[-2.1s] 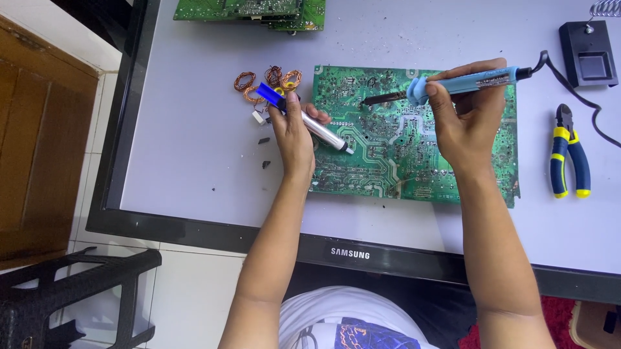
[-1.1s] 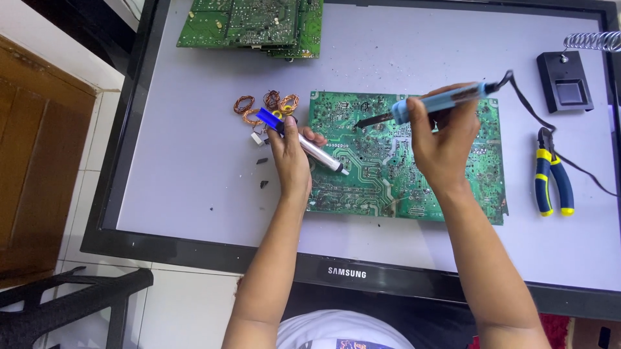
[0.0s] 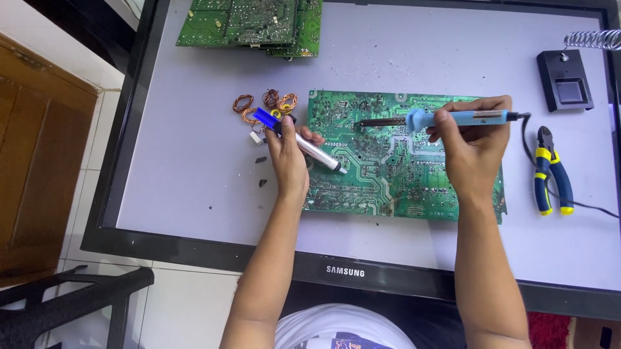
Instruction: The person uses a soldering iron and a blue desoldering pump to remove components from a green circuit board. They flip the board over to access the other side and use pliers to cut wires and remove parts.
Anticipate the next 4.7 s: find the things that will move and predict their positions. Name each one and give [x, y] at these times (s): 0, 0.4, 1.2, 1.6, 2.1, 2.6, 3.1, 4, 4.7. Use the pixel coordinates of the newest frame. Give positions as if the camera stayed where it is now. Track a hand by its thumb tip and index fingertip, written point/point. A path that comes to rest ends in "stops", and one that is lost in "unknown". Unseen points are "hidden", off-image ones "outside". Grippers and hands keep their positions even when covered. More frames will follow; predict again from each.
light blue soldering iron: [437, 119] [435, 118] [435, 117] [425, 121] [428, 109] [424, 104] [416, 105] [424, 107] [432, 114]
blue and silver desoldering pump: [299, 141] [299, 140] [300, 141] [300, 141] [301, 140] [300, 141] [291, 138] [311, 85] [318, 95]
left hand: [286, 120]/[288, 119] [286, 119]/[289, 120] [286, 119]/[286, 118] [286, 118]/[287, 117] [287, 118]/[289, 117] [286, 118]/[288, 119] [275, 116]/[280, 116] [328, 93]/[321, 72] [330, 96]/[317, 80]
right hand: [440, 110]/[469, 112] [442, 108]/[472, 109] [433, 106]/[462, 108] [412, 115]/[441, 110] [428, 96]/[455, 98] [414, 91]/[442, 92] [405, 90]/[439, 87] [415, 97]/[442, 100] [429, 106]/[453, 103]

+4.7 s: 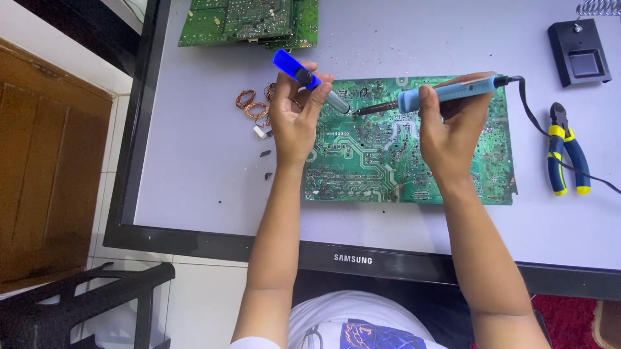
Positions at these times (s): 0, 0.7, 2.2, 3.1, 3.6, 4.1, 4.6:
light blue soldering iron: [430, 96] [443, 96] [441, 94] [441, 92] [442, 89] [439, 89] [427, 72]
blue and silver desoldering pump: [314, 84] [321, 85] [315, 95] [311, 96] [315, 110] [328, 103] [320, 99]
left hand: [326, 85]/[313, 69] [333, 87]/[321, 72] [327, 89]/[320, 83] [319, 92]/[321, 78] [295, 89]/[324, 126] [323, 91]/[343, 107] [313, 87]/[331, 94]
right hand: [427, 87]/[451, 83] [447, 83]/[471, 88] [449, 88]/[467, 81] [452, 81]/[472, 79] [452, 78]/[480, 76] [445, 77]/[475, 75] [419, 70]/[451, 53]

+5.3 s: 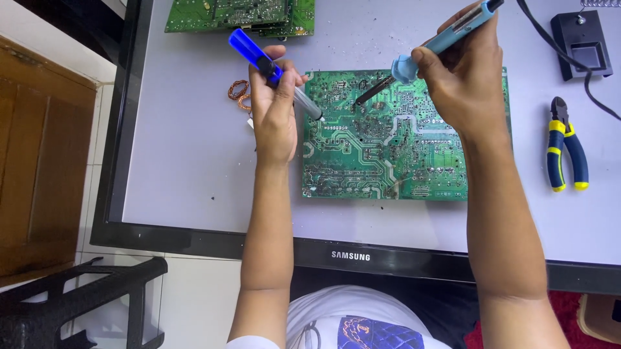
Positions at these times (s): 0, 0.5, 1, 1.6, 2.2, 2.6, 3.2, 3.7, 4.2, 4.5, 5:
light blue soldering iron: [424, 55] [406, 59] [428, 63] [465, 88] [470, 89] [462, 104] [464, 143] [428, 156] [453, 136] [470, 118] [498, 74]
blue and silver desoldering pump: [280, 80] [286, 74] [312, 77] [327, 82] [290, 87] [282, 110] [285, 153] [285, 151] [286, 149] [286, 150] [278, 142]
large green circuit board: [406, 134] [406, 134] [406, 134] [406, 134] [406, 134] [406, 134] [406, 131] [408, 132] [422, 127] [434, 126] [444, 123]
left hand: [289, 74]/[281, 52] [297, 72]/[283, 58] [324, 78]/[314, 62] [340, 83]/[330, 67] [300, 71]/[290, 66] [289, 76]/[288, 79] [304, 141]/[298, 140] [307, 138]/[302, 137] [308, 127]/[309, 127] [304, 119]/[307, 121] [307, 119]/[297, 98]
right hand: [413, 47]/[446, 34] [397, 59]/[421, 40] [420, 57]/[452, 44] [473, 77]/[498, 78] [484, 77]/[506, 79] [477, 102]/[492, 101] [444, 171]/[440, 165] [413, 191]/[419, 184] [433, 163]/[436, 165] [448, 143]/[444, 147] [467, 96]/[471, 114]

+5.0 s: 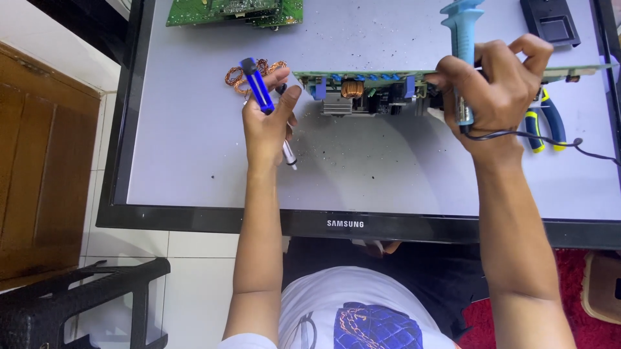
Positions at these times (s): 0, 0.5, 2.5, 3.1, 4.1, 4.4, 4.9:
light blue soldering iron: [463, 29] [456, 19] outside hidden hidden outside outside
blue and silver desoldering pump: [271, 112] [272, 102] [287, 107] [285, 109] [285, 105] [292, 102] [303, 107]
large green circuit board: [422, 85] [421, 91] [384, 124] stops
left hand: [296, 87]/[287, 72] [293, 70]/[271, 107] [301, 102]/[299, 108] [305, 105]/[298, 108] [305, 102]/[299, 105] [310, 87]/[304, 87] [326, 98]/[314, 102]
right hand: [438, 53]/[443, 69] [413, 21]/[427, 12] outside outside outside/[601, 11] [355, 76]/[356, 61] [337, 87]/[342, 84]

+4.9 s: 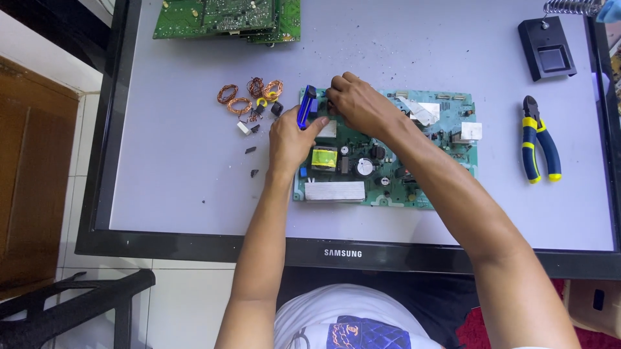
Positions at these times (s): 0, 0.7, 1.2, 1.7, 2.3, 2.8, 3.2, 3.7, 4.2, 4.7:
left hand: [325, 120]/[312, 123] [323, 118]/[310, 105] [323, 119]/[315, 118] [322, 117]/[314, 118] [321, 120]/[314, 116] [320, 119]/[312, 114] [320, 119]/[313, 115] [322, 121]/[315, 122] stops
right hand: [335, 107]/[340, 104] [332, 112]/[339, 104] [333, 111]/[342, 106] [335, 111]/[336, 103] [334, 109]/[335, 100] [336, 108]/[337, 103] [331, 109]/[334, 102] [332, 113]/[332, 106] [339, 112]/[331, 102] [341, 91]/[332, 78]

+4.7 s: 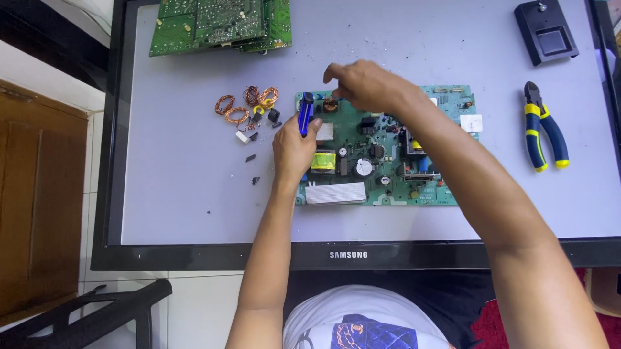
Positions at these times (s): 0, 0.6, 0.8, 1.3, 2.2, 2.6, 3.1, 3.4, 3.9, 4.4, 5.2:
blue and silver desoldering pump: [303, 135] [301, 135] [302, 136] [301, 134] [318, 101] [304, 116] stops
blue and yellow cutting pliers: [540, 125] [540, 125] [540, 125] [540, 125] [538, 122] [504, 99] [374, 115] [369, 116] [371, 118] [369, 120] [366, 120]
left hand: [317, 120]/[312, 125] [318, 124]/[313, 128] [318, 123]/[314, 128] [318, 121]/[312, 130] [325, 100]/[328, 104] [328, 105]/[313, 95] [330, 107]/[322, 101] stops
right hand: [337, 94]/[327, 81] [329, 110]/[331, 106] [327, 112]/[329, 105] [419, 89]/[412, 87] [526, 132]/[543, 131] [492, 113]/[504, 100] [370, 127]/[376, 112] [368, 127]/[374, 115] [372, 131]/[377, 120] [371, 135]/[376, 125] [370, 137]/[371, 127]

